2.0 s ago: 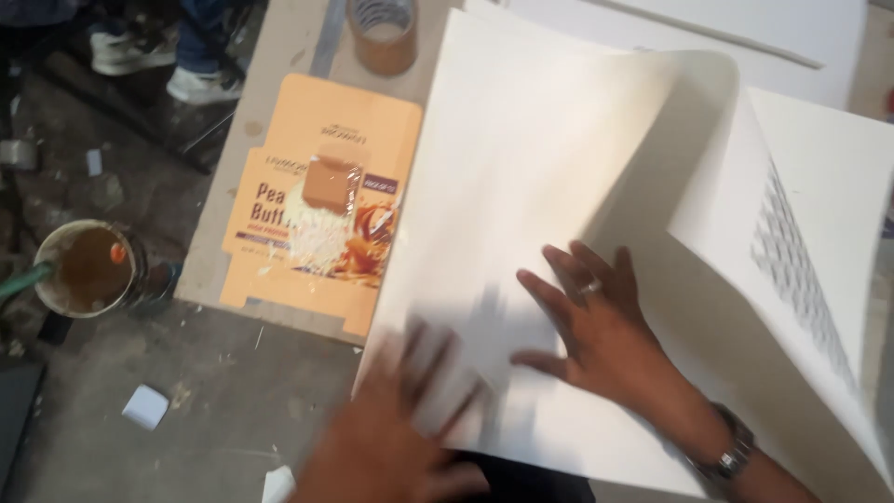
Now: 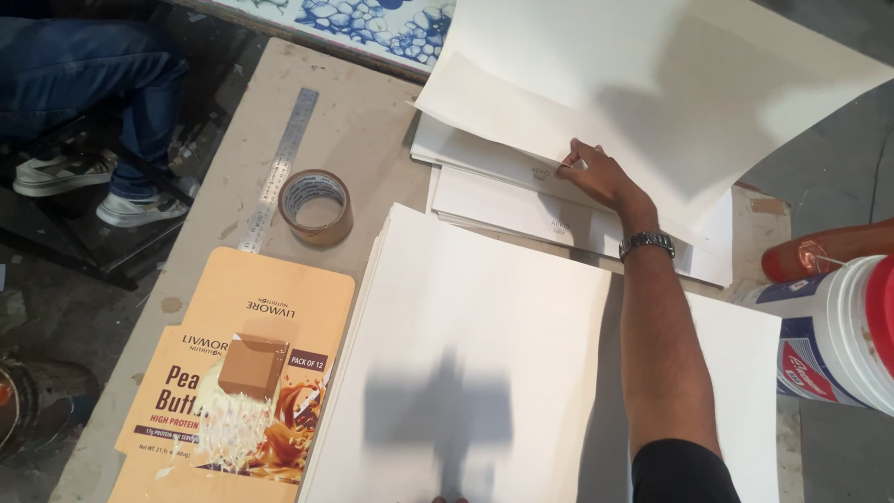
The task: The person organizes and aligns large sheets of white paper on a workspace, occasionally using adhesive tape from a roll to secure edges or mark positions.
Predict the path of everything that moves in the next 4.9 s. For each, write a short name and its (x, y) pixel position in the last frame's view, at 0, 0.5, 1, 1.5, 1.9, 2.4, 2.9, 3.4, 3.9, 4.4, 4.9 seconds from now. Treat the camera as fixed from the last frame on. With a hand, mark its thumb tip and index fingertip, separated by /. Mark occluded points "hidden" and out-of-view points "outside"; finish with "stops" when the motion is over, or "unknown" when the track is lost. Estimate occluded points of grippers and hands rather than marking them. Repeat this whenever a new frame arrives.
large white paper sheet: (643, 91) (626, 83) (621, 55) hidden hidden hidden hidden hidden hidden hidden hidden
right hand: (557, 172)/(571, 168) (553, 176)/(565, 168) (470, 353)/(473, 331) (460, 408)/(463, 361) (461, 406)/(470, 364) (457, 402)/(464, 360) (455, 393)/(468, 347) (449, 400)/(463, 343) (450, 399)/(467, 337) stops

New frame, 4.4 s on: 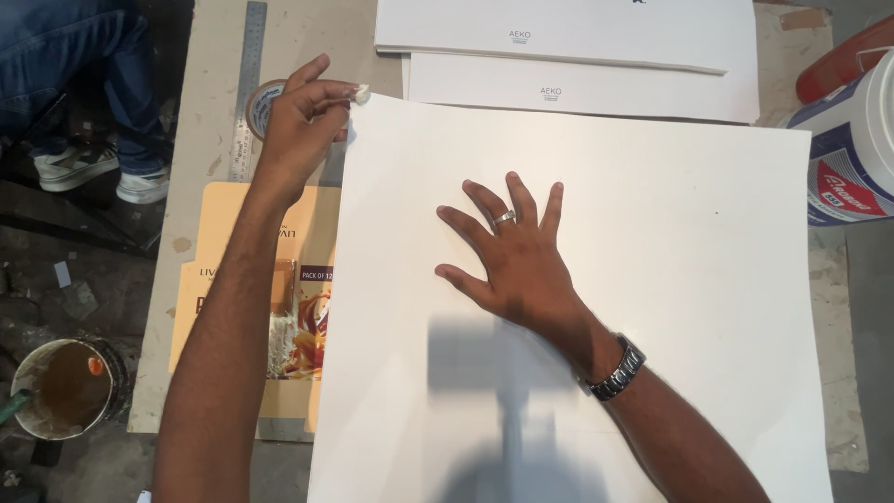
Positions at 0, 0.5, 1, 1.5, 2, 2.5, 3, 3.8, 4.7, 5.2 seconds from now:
left hand: (342, 113)/(357, 95) (330, 120)/(347, 100) (326, 131)/(346, 112) (332, 136)/(351, 125) (329, 255)/(348, 239) (316, 455)/(325, 455) outside (300, 193)/(331, 156) (332, 413)/(324, 412) outside/(315, 497)

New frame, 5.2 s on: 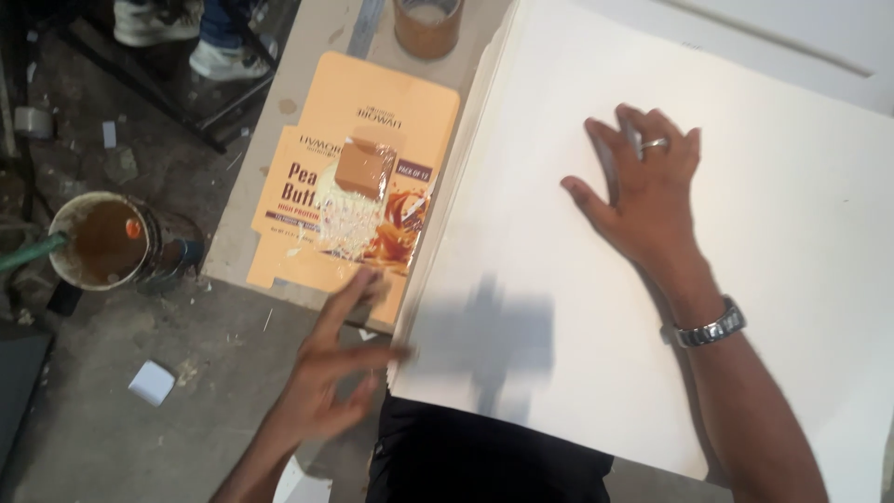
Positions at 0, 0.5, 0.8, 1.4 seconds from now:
left hand: (378, 372)/(402, 352) (470, 46)/(494, 32) outside (507, 417)/(523, 349)
right hand: (566, 185)/(594, 125) (556, 188)/(582, 127) (555, 187)/(583, 127) (567, 230)/(577, 185)

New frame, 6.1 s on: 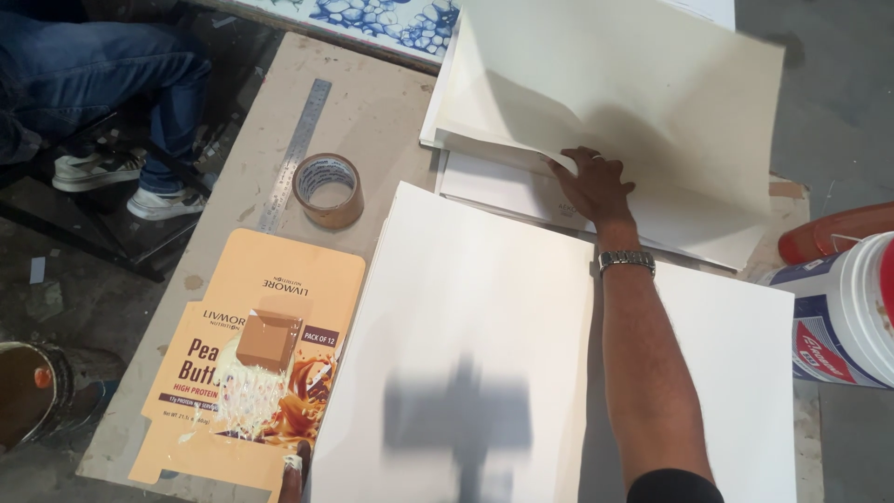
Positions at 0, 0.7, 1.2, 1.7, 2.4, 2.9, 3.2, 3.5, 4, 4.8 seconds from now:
large white paper sheet: (615, 119) (706, 28) hidden hidden hidden hidden hidden hidden hidden hidden
right hand: (548, 164)/(566, 152) (566, 146)/(566, 129) (434, 383)/(444, 334) (435, 386)/(446, 331) (436, 384)/(449, 330) (435, 381)/(460, 322) (427, 387)/(456, 323) (427, 395)/(455, 327) (427, 388)/(454, 321) (429, 386)/(457, 321)

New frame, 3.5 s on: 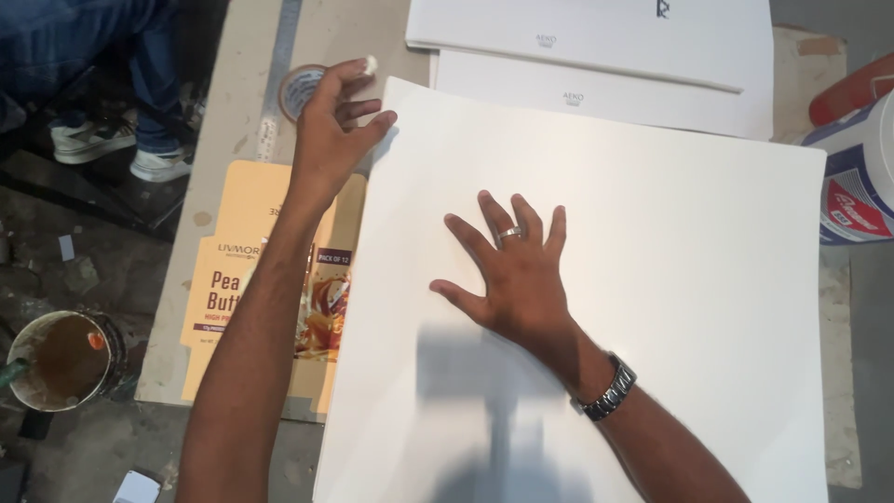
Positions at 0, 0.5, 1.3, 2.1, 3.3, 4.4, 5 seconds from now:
left hand: (391, 125)/(370, 72) (392, 133)/(350, 66) (388, 116)/(390, 94) (368, 99)/(385, 85) (335, 375)/(349, 372) outside/(307, 490) (314, 299)/(331, 255)
right hand: (436, 288)/(453, 220) (435, 282)/(452, 216) (437, 280)/(454, 213) (436, 278)/(455, 211) (443, 270)/(454, 215) stops

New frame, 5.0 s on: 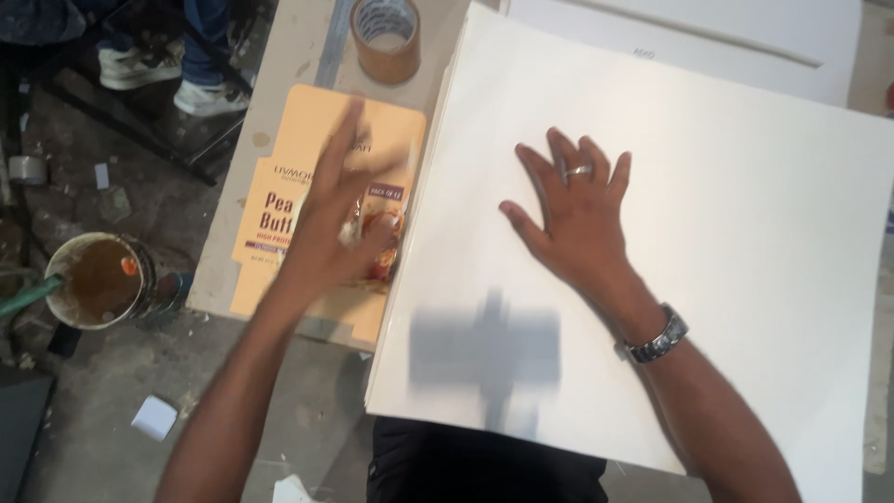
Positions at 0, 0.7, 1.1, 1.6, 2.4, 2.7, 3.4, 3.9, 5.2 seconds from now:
large white paper sheet: (643, 258) (643, 258) (643, 258) (643, 258) (643, 258) (638, 263) (617, 238) (621, 241) (616, 246)
left hand: (380, 222)/(402, 177) (424, 54)/(463, 36) (421, 59)/(461, 40) (398, 306)/(374, 249) (501, 451)/(526, 387) (494, 443)/(528, 371) unknown
right hand: (505, 210)/(525, 153) (507, 209)/(527, 150) (506, 208)/(524, 151) (508, 209)/(525, 151) (556, 235)/(557, 211) (568, 451)/(579, 364) (637, 399)/(604, 351) (642, 390)/(609, 355) (628, 371)/(610, 367)

